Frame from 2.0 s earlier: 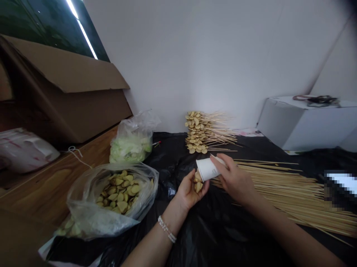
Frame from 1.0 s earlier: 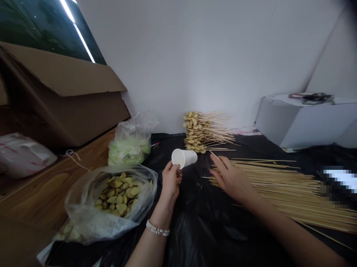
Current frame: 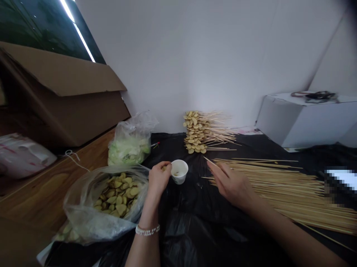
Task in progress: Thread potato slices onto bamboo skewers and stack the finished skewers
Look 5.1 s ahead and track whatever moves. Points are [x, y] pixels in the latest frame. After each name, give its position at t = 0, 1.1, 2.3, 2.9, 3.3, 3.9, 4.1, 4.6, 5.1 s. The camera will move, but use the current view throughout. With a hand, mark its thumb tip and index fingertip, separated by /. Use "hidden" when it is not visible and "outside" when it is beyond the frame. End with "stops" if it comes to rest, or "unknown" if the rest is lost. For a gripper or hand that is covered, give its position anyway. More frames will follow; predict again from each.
bamboo skewer: [214, 164] [213, 168] [208, 180] [212, 171] [214, 163] [223, 174] [215, 189] [212, 175] [211, 170]
handful of potato slices: [164, 168] [194, 186] [196, 186] [199, 189] [195, 187] stops
half-round potato slice: hidden hidden hidden [204, 177] [201, 171] [200, 169] stops
left hand: [171, 165]/[172, 164] [193, 167]/[204, 171] [193, 168]/[204, 169] [199, 170]/[207, 178] [200, 172]/[202, 170] [199, 172]/[200, 169] [200, 173]/[200, 171] [198, 171]/[199, 169] [198, 170]/[196, 169]
right hand: [217, 175]/[207, 163] [216, 177]/[210, 171] [208, 191]/[203, 186] [213, 179]/[207, 177] [215, 175]/[205, 160] [217, 180]/[204, 171] [216, 180]/[204, 167] [213, 174]/[209, 168] [224, 177]/[209, 167]

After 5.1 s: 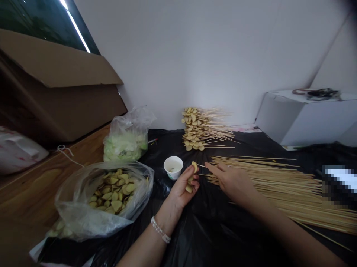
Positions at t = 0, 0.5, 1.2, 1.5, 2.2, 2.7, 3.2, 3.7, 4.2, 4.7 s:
bamboo skewer: [209, 168] [209, 170] [209, 171] [209, 172] [209, 173] [210, 175] [209, 172] [209, 175] stops
half-round potato slice: [195, 167] [195, 167] [195, 167] [196, 168] [196, 169] [198, 170] [195, 167] [197, 168] [199, 169] [201, 171]
left hand: [194, 167]/[193, 166] [194, 167]/[193, 166] [196, 169]/[194, 167] [198, 170]/[195, 169] [199, 171]/[197, 170] [201, 171]/[199, 170] [196, 166]/[199, 169] [199, 168]/[200, 173] [201, 169]/[202, 175] [202, 170]/[205, 176]
right hand: [221, 175]/[206, 164] [220, 176]/[207, 166] [220, 177]/[207, 167] [220, 178]/[207, 169] [218, 179]/[210, 178] [215, 178]/[210, 181] [212, 174]/[211, 178] [213, 176]/[211, 181] stops

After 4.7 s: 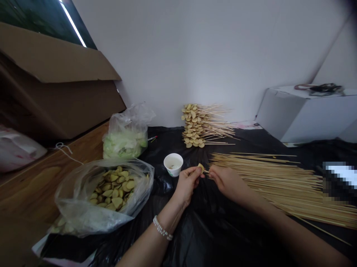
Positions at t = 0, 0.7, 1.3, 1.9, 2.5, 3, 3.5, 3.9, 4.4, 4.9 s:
bamboo skewer: [210, 173] [210, 172] [209, 172] [209, 172] [209, 171] [208, 173] [210, 167] [206, 177] [209, 170] [213, 163]
half-round potato slice: [201, 168] [198, 166] [200, 167] [195, 164] [197, 165] [204, 169] [204, 163] [197, 173] [202, 166] [207, 159]
oval potato slice: hidden hidden hidden hidden hidden hidden hidden hidden [201, 174] [205, 168]
left hand: [202, 167]/[205, 173] [199, 165]/[201, 172] [201, 166]/[203, 173] [197, 163]/[200, 170] [197, 163]/[200, 171] [205, 168]/[206, 177] [192, 165]/[202, 165] [190, 165]/[205, 164] [191, 165]/[202, 166] [196, 164]/[202, 167]
right hand: [212, 172]/[211, 179] [211, 172]/[212, 178] [210, 172]/[211, 180] [212, 173]/[213, 180] [213, 173]/[213, 180] [212, 175]/[210, 180] [210, 170]/[209, 176] [203, 183]/[204, 184] [207, 172]/[206, 177] [209, 167]/[207, 167]

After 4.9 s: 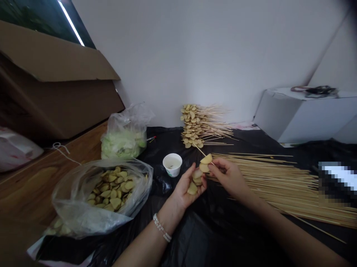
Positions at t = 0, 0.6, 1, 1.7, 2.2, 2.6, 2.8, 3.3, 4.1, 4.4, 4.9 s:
bamboo skewer: [212, 163] [211, 164] [211, 164] [224, 169] [223, 169] [220, 170] [219, 170] [217, 171] [216, 174] [214, 173] [213, 174]
half-round potato slice: [206, 159] [206, 160] [206, 162] [218, 168] [217, 169] [214, 170] [214, 170] [212, 169] [211, 174] [210, 172] [208, 173]
oval potato slice: [204, 168] [203, 168] [196, 171] [193, 164] [193, 165] stops
left hand: [195, 164]/[201, 167] [199, 169]/[200, 167] [195, 168]/[198, 166] [192, 165]/[193, 163] [193, 165]/[193, 164] [194, 167]/[194, 165] [194, 167]/[194, 165] [195, 168]/[195, 166] stops
right hand: [208, 167]/[207, 167] [207, 168]/[207, 170] [213, 166]/[211, 167] [225, 168]/[220, 172] [225, 168]/[220, 171] [222, 169]/[222, 176] [222, 169]/[222, 176] [222, 171]/[219, 176] [218, 174]/[220, 181] [218, 173]/[216, 178] [215, 175]/[214, 180]

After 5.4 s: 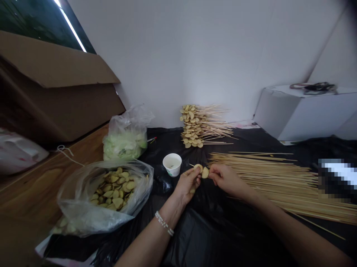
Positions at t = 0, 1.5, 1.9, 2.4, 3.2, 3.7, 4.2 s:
oval potato slice: [198, 168] [192, 164] [192, 164] [193, 164] [194, 167] [198, 164] [198, 163]
left hand: [202, 168]/[201, 169] [203, 169]/[201, 172] [205, 171]/[205, 175] [193, 163]/[193, 165] [196, 165]/[196, 169] [193, 162]/[197, 167] [185, 164]/[201, 164]
right hand: [211, 174]/[213, 180] [209, 174]/[208, 179] [209, 173]/[209, 180] [210, 172]/[210, 178] [209, 176]/[209, 182] [209, 171]/[211, 177] [202, 179]/[202, 178]

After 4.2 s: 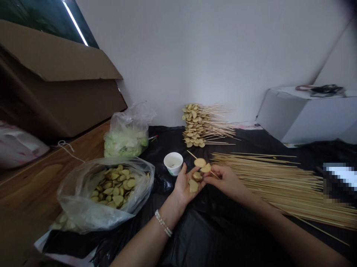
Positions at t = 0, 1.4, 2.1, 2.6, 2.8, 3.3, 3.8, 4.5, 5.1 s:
bamboo skewer: [212, 172] [213, 168] [227, 168] [227, 171] [226, 171] [226, 172] [224, 171] [222, 172] [219, 173]
handful of potato slices: [195, 182] [194, 178] [190, 177] [190, 176] [190, 176] [191, 178] [192, 179] [191, 180] [194, 180]
half-round potato slice: [206, 168] [207, 166] [222, 168] [222, 170] [221, 170] [221, 172] [219, 172] [216, 171] [213, 172]
oval potato slice: [200, 162] [199, 162] [214, 167] [213, 169] [213, 169] [213, 170] [210, 169] [209, 170] [205, 170]
pale potato slice: hidden [200, 170] [193, 167] [193, 166] [193, 166] [194, 167] [193, 166] [193, 166] [196, 167]
left hand: [186, 163]/[202, 163] [196, 168]/[196, 165] [193, 166]/[193, 164] [193, 166]/[192, 164] [192, 166]/[192, 164] [194, 167]/[194, 165] [194, 164]/[196, 166] [195, 165]/[196, 167] [199, 165]/[200, 170]
right hand: [204, 179]/[204, 178] [211, 171]/[207, 165] [231, 168]/[225, 172] [230, 170]/[226, 176] [230, 171]/[226, 177] [229, 172]/[226, 178] [227, 172]/[225, 178] [224, 173]/[225, 180] [220, 174]/[225, 182]

